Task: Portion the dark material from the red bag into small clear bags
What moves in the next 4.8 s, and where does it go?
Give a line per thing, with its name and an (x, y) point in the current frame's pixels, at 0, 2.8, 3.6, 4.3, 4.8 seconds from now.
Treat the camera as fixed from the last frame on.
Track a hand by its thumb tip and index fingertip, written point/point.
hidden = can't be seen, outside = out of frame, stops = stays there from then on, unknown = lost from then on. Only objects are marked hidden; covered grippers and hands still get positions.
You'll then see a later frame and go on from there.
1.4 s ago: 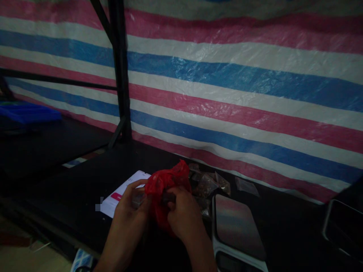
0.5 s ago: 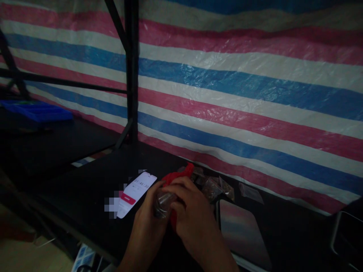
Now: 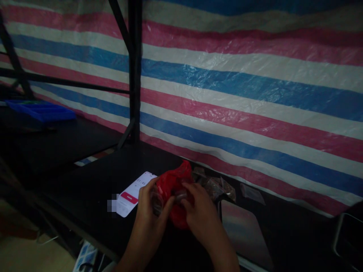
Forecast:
red plastic bag: (175, 189) (177, 190) (171, 189) (170, 196) (170, 196)
small clear zip bag: (157, 202) (233, 225) hidden hidden hidden
right hand: (186, 199)/(180, 182) (233, 219)/(239, 208) (184, 195)/(180, 177) (185, 199)/(176, 189) (187, 196)/(177, 182)

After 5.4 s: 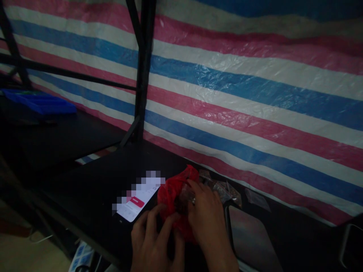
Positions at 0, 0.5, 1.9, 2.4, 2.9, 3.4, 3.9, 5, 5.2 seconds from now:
small clear scoop cup: (187, 195) (186, 197) hidden (204, 211) (204, 211) (204, 211) (194, 206) (197, 195) (192, 204)
small clear zip bag: hidden hidden (251, 237) (252, 237) (252, 237) (250, 232) (152, 207) (169, 210) (176, 212)
left hand: (170, 228)/(175, 215) (173, 223)/(178, 204) (207, 221)/(212, 215) (209, 245)/(222, 244) (211, 245)/(223, 242) (221, 241)/(222, 225) (171, 209)/(159, 198) (168, 213)/(170, 202) (170, 217)/(176, 200)
right hand: (194, 201)/(187, 181) (188, 199)/(187, 185) (273, 219)/(263, 219) (288, 221)/(271, 216) (284, 219)/(268, 215) (259, 217)/(250, 221) (195, 209)/(194, 202) (201, 204)/(195, 190) (199, 215)/(189, 199)

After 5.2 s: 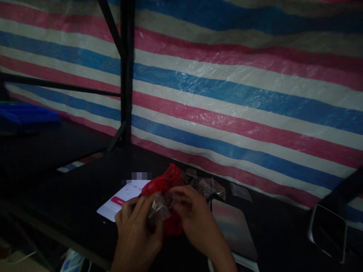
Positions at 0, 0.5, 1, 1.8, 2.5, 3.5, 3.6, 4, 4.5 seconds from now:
small clear zip bag: (158, 209) (161, 214) (163, 213) (211, 212) (238, 224) (235, 222) (234, 222) (225, 219) (201, 221)
left hand: (152, 214)/(158, 198) (162, 215)/(166, 202) (166, 212)/(168, 202) (197, 232)/(188, 197) (196, 237)/(198, 215) (194, 226)/(203, 219) (192, 225)/(201, 217) (199, 222)/(195, 205) (198, 209)/(198, 216)
right hand: (177, 209)/(168, 195) (178, 215)/(163, 204) (178, 206)/(158, 204) (223, 207)/(216, 207) (260, 207)/(250, 203) (243, 209)/(239, 211) (243, 209)/(240, 211) (227, 209)/(225, 200) (202, 208)/(204, 199)

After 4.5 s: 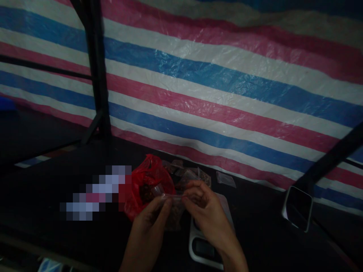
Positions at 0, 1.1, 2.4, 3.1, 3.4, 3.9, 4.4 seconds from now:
red plastic bag: (146, 187) (146, 187) (146, 187) (146, 187) (146, 187) (146, 188) (150, 197)
small clear scoop cup: (158, 190) (158, 190) (158, 190) (158, 190) (158, 191) (155, 196) (161, 199)
small clear zip bag: (174, 211) (175, 207) (187, 179) stops
small clear zip bag: (226, 179) (226, 179) (223, 168) (164, 232) (111, 213) (134, 211) (126, 211)
left hand: (176, 199)/(177, 205) (174, 202)/(176, 201) (149, 219)/(159, 208) (166, 246)/(163, 214) (112, 200)/(120, 191) (144, 201)/(139, 202) (142, 201)/(132, 199)
right hand: (181, 198)/(184, 188) (178, 195)/(180, 181) (220, 171)/(217, 166) (161, 241)/(160, 220) (155, 192)/(153, 193) (157, 207)/(143, 197) (167, 213)/(154, 201)

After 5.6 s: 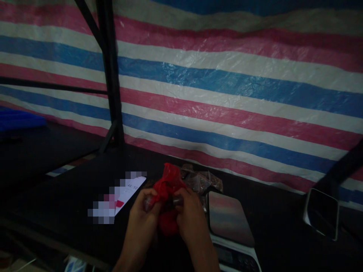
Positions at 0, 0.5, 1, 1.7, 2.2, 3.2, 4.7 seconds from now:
red plastic bag: (168, 196) (168, 199) (163, 193) (163, 184) (163, 184) (163, 184) (154, 198)
small clear scoop cup: (178, 200) (178, 197) (179, 194) (160, 192) (166, 197) (163, 196) (168, 196)
small clear zip bag: (149, 203) (149, 197) (141, 192) (144, 196) (157, 201) (159, 200) (118, 202)
left hand: (165, 199)/(157, 196) (164, 197)/(157, 191) (156, 185)/(147, 181) (150, 191)/(152, 186) (160, 210)/(161, 180) (162, 203)/(165, 185) (133, 197)/(126, 185)
right hand: (185, 214)/(171, 198) (179, 208)/(172, 189) (178, 201)/(174, 186) (160, 198)/(156, 183) (166, 207)/(159, 190) (174, 196)/(153, 191) (165, 198)/(165, 191)

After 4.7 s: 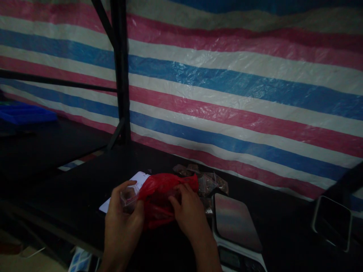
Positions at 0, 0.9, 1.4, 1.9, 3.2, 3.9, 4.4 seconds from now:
red plastic bag: (163, 197) (171, 199) (171, 196) (168, 196) (174, 203) (172, 199) (178, 198)
small clear scoop cup: (175, 195) (173, 199) (170, 196) hidden hidden (188, 185) hidden
small clear zip bag: (129, 199) (139, 198) (142, 197) (138, 197) (137, 202) (145, 203) (146, 200)
left hand: (143, 195)/(135, 183) (153, 194)/(145, 181) (150, 198)/(147, 182) (148, 197)/(143, 180) (152, 209)/(145, 183) (157, 204)/(152, 189) (156, 204)/(154, 188)
right hand: (172, 197)/(171, 190) (173, 206)/(167, 194) (171, 201)/(162, 188) (176, 199)/(170, 184) (212, 208)/(194, 190) (198, 189)/(179, 182) (201, 205)/(186, 186)

